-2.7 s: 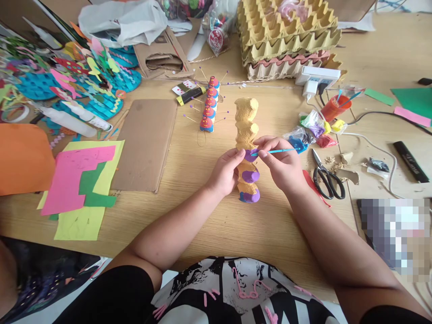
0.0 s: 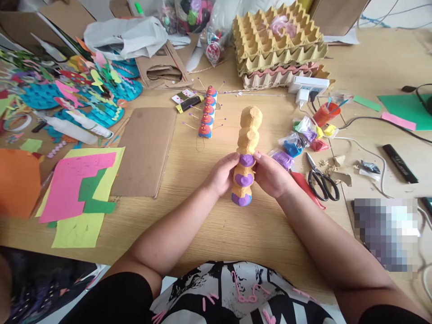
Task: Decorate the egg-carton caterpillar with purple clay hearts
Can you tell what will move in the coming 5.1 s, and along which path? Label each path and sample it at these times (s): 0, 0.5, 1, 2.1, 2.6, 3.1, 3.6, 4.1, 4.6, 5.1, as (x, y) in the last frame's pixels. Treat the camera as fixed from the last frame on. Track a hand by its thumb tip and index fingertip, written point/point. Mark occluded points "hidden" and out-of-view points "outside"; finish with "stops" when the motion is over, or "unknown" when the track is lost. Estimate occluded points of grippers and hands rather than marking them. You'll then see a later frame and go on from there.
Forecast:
yellow egg-carton strip with purple clay: (246, 157) (246, 158) (246, 158) (259, 165) stops
left hand: (241, 152)/(249, 158) (241, 152)/(246, 158) (242, 152)/(248, 159) (259, 162)/(260, 166) (259, 164)/(255, 167) (254, 162)/(253, 166) (257, 164)/(257, 166) (257, 166)/(255, 169) (252, 160)/(254, 168) (251, 162)/(250, 170)
right hand: (251, 151)/(249, 159) (251, 156)/(248, 160) (251, 155)/(249, 160) (266, 158)/(259, 162) (264, 159)/(256, 163) (262, 159)/(256, 165) stops

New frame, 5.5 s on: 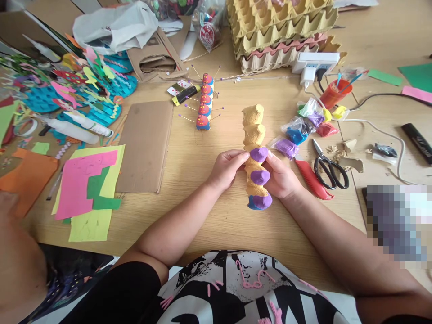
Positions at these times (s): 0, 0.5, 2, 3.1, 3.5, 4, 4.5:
right hand: (263, 149)/(256, 156) (263, 148)/(256, 156) (261, 156)/(260, 164) (263, 157)/(261, 164) stops

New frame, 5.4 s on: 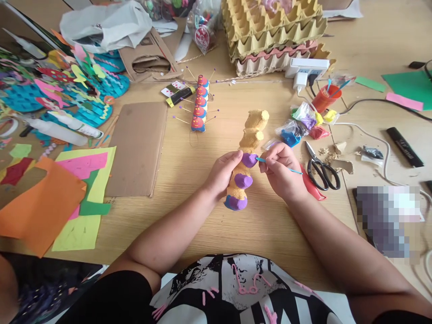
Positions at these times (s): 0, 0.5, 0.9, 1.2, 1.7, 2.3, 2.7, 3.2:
right hand: (266, 156)/(272, 160) (261, 155)/(266, 163) (259, 158)/(265, 164) (256, 159)/(262, 163) (257, 159)/(264, 163) (258, 158)/(264, 164) (254, 159)/(261, 164) (252, 162)/(259, 168)

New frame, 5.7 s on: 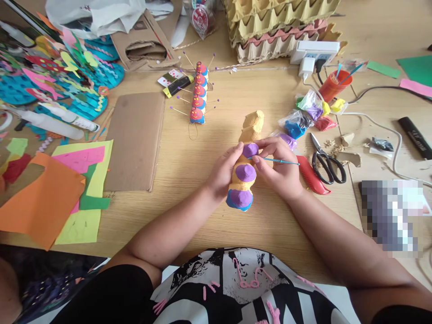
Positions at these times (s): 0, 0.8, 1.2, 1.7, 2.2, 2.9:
left hand: (246, 138)/(253, 149) (250, 138)/(244, 155) stops

